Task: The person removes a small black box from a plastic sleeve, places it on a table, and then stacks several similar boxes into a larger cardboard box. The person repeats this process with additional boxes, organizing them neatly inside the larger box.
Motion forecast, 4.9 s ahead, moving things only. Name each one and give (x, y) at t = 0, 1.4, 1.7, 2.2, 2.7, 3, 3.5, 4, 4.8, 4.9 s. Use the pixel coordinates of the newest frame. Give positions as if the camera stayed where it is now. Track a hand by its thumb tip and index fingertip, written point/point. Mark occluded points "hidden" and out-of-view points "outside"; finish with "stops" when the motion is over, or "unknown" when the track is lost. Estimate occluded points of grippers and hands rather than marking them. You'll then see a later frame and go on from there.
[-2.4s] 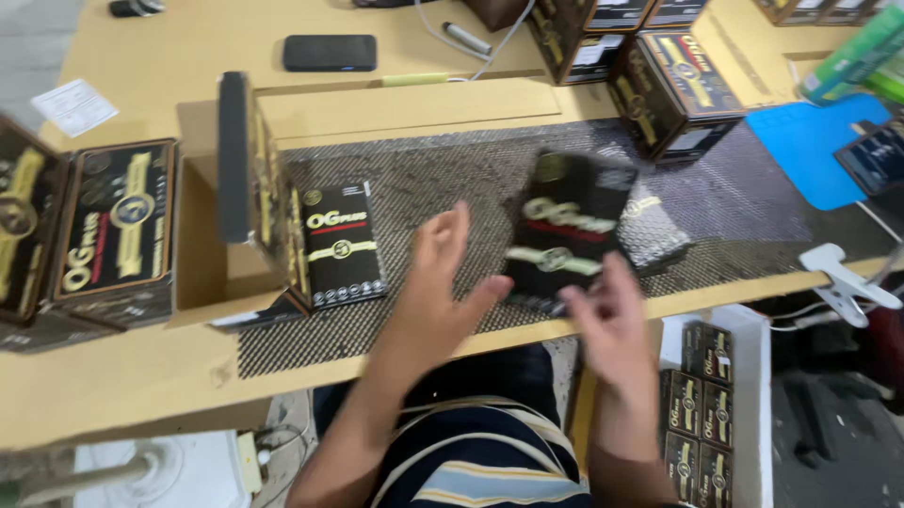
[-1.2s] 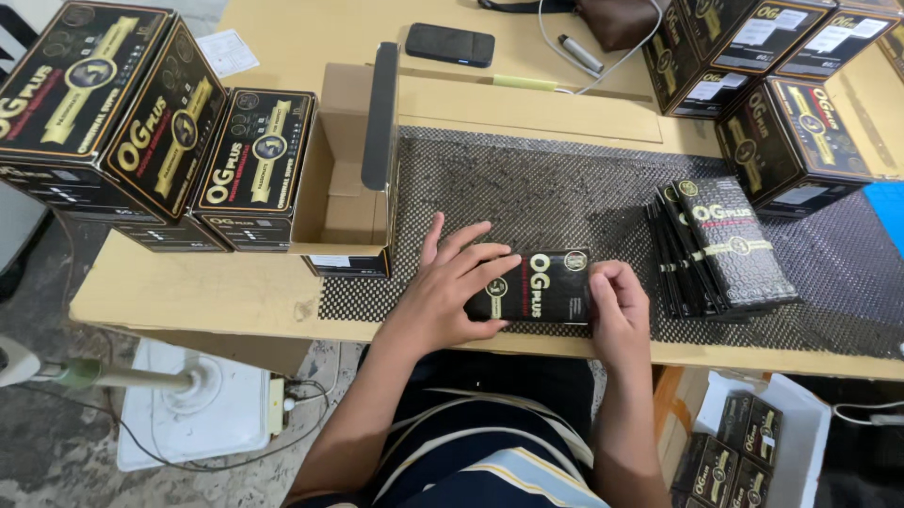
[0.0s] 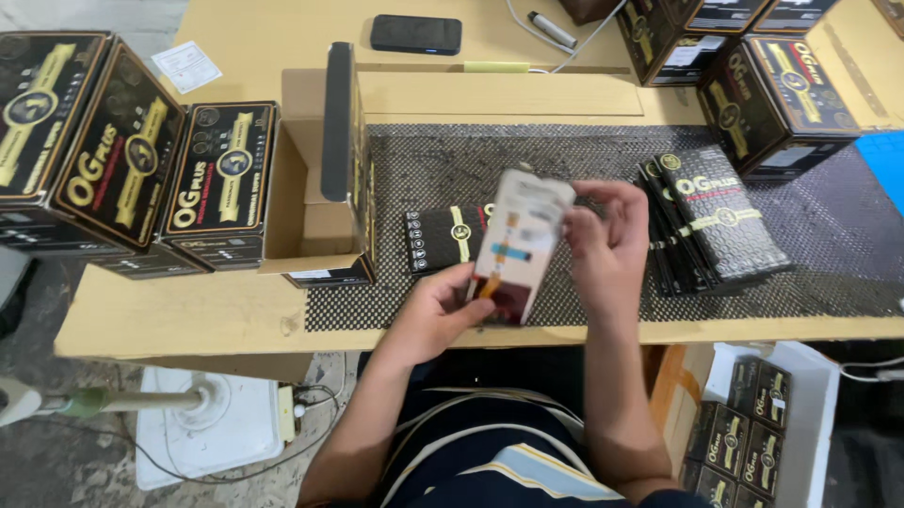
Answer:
phone screen with printed film and flex cable: (518, 248) (495, 231) (482, 226) (450, 213) (473, 213) (472, 221) (473, 220) (471, 220) (457, 213) (458, 213)
left hand: (498, 308)/(506, 266) (491, 291)/(495, 272) (493, 290)/(497, 276) (462, 287)/(452, 237) (493, 304)/(478, 233) (474, 281)/(470, 237) (476, 275)/(475, 234) (473, 281)/(475, 243) (458, 271)/(455, 230) (458, 270)/(457, 231)
right hand: (579, 206)/(595, 188) (501, 252)/(509, 253) (479, 272)/(487, 274) (496, 367)/(500, 353) (495, 296)/(496, 288) (492, 292)/(490, 303) (488, 295)/(490, 306) (470, 314)/(470, 308) (504, 376)/(494, 351) (509, 378)/(501, 341)

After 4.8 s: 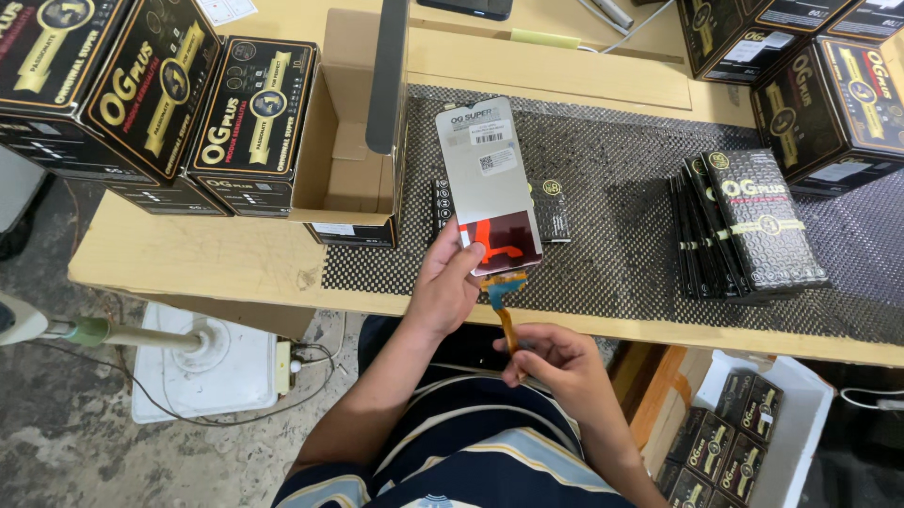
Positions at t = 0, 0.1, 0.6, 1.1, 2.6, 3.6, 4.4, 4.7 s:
phone screen with printed film and flex cable: (489, 188) (490, 188) (500, 194) (498, 193) (504, 218) (551, 232) (596, 297) (592, 290)
left hand: (482, 247)/(483, 205) (482, 246)/(485, 206) (498, 242)/(504, 207) (493, 243)/(494, 200) (491, 306)/(488, 225) (544, 265)/(563, 247) (570, 361)/(601, 335) (565, 366)/(580, 252)
right hand: (516, 359)/(508, 332) (520, 361)/(517, 323) (534, 352)/(533, 348) (514, 315)/(519, 290) (512, 219)/(552, 160) (534, 309)/(562, 214) (610, 299)/(663, 178) (614, 294)/(632, 223)

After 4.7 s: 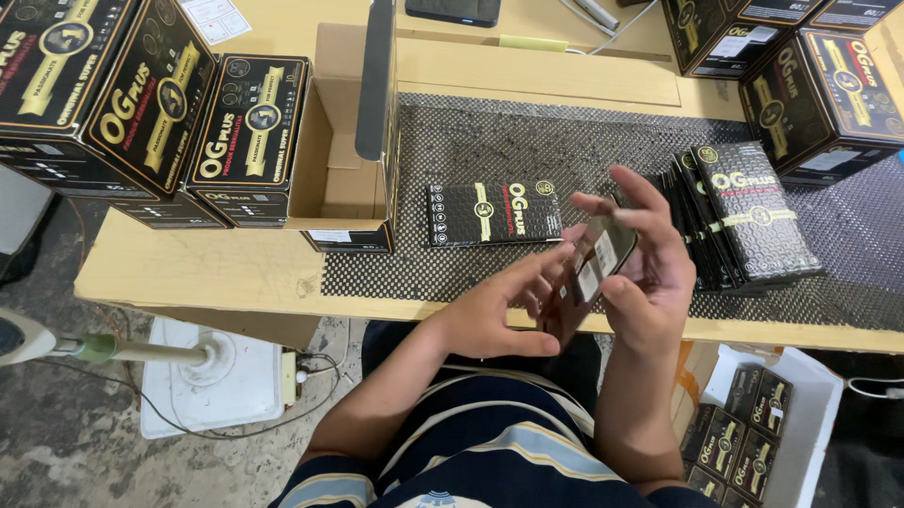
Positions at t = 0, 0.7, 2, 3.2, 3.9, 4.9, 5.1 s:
phone screen with printed film and flex cable: (582, 282) (555, 281) (546, 259) (555, 235) (555, 256) (599, 235) (594, 240)
left hand: (559, 359)/(571, 247) (546, 309)/(547, 230) (532, 327)/(511, 259) (560, 322)/(573, 318) (565, 285)/(578, 283) (526, 283)/(540, 237) (518, 286)/(529, 239)
right hand: (603, 285)/(618, 214) (580, 350)/(579, 309) (560, 253)/(552, 220) (552, 215)/(540, 158) (562, 249)/(542, 174) (613, 220)/(615, 144) (619, 225)/(610, 156)

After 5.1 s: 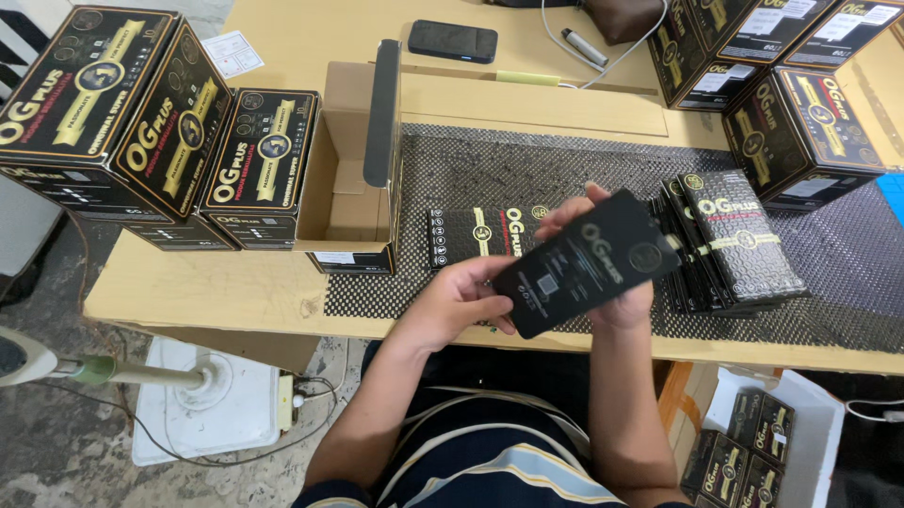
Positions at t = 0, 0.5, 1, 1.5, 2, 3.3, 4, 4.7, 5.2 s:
phone screen with printed film and flex cable: (586, 264) (546, 242) (540, 235) (544, 228) (533, 240) (517, 233) (524, 237) stops
left hand: (514, 308)/(525, 263) (492, 291)/(496, 267) (497, 300)/(492, 260) (489, 295)/(483, 267) (471, 274)/(474, 243) (460, 270)/(444, 234) stops
right hand: (609, 250)/(598, 186) (634, 218)/(635, 204) (575, 227)/(570, 229) (576, 377)/(577, 373) (622, 272)/(624, 275) (611, 277)/(610, 281) (612, 298)/(611, 300) stops

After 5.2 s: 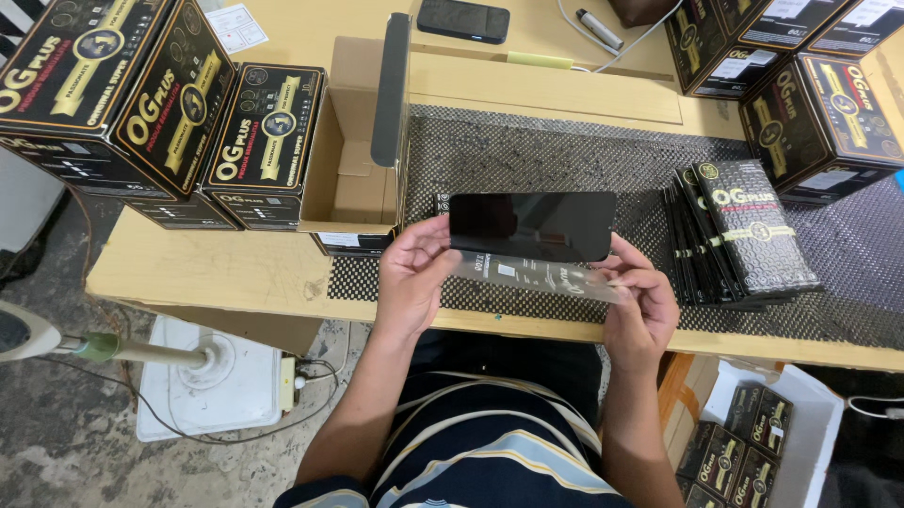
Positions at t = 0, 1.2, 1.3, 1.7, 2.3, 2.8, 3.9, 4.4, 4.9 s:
phone screen with printed film and flex cable: (531, 227) (532, 262) (532, 262) (539, 264) (545, 278) (544, 281) (563, 291) (550, 264) (539, 237)
left hand: (460, 255)/(446, 216) (454, 268)/(467, 233) (454, 267)/(467, 231) (469, 277)/(481, 243) (475, 264)/(482, 253) (473, 261)/(481, 259) (488, 271)/(493, 288) (479, 261)/(492, 256) (477, 257)/(486, 242)
right hand: (622, 285)/(619, 288) (615, 295)/(617, 289) (616, 296)/(616, 292) (629, 280)/(625, 284) (637, 278)/(633, 281) (636, 269)/(633, 274) (672, 230)/(670, 237) (703, 334)/(700, 338) (500, 315)/(507, 244)

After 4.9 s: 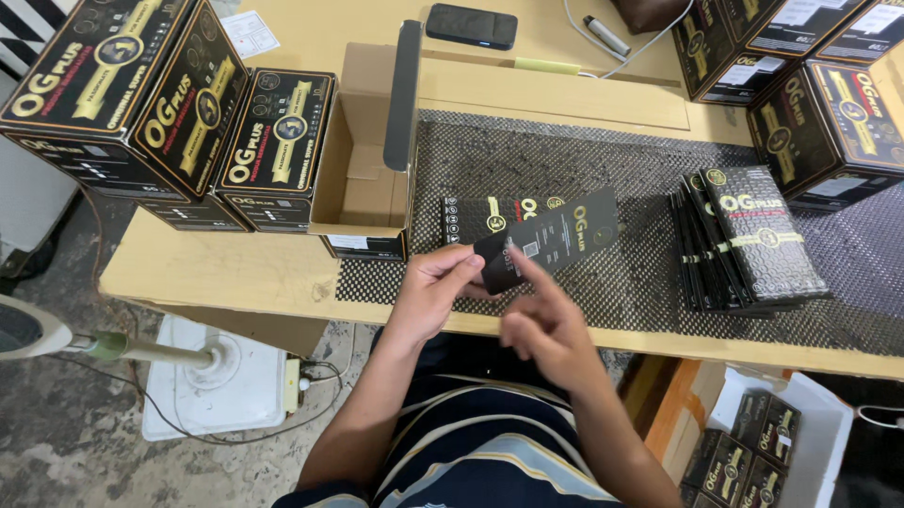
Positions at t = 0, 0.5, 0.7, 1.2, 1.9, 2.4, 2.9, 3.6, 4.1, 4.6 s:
black OG Plus bubble sleeve: (497, 220) (497, 220) (497, 220) (512, 230) (567, 281) (572, 284) (588, 286) (569, 339) (569, 372) (566, 375)
phone screen with printed film and flex cable: (547, 241) (586, 237) (616, 268) (624, 269) (711, 295) (721, 292) (746, 241) (614, 199) (639, 266) (639, 271)
left hand: (485, 260)/(494, 246) (508, 269)/(517, 254) (536, 285)/(542, 267) (531, 290)/(509, 209) (552, 329)/(587, 248) (559, 327)/(594, 248) (612, 315)/(603, 243) (576, 283)/(588, 246) (585, 327)/(601, 298) (581, 326)/(601, 297)
right hand: (508, 319)/(515, 248) (624, 287)/(604, 244) (642, 270)/(652, 242) (642, 271)/(663, 251) (730, 300)/(765, 288) (741, 293)/(776, 283) (751, 253)/(790, 240) (610, 268)/(603, 245) (681, 235)/(689, 195) (667, 238)/(657, 212)

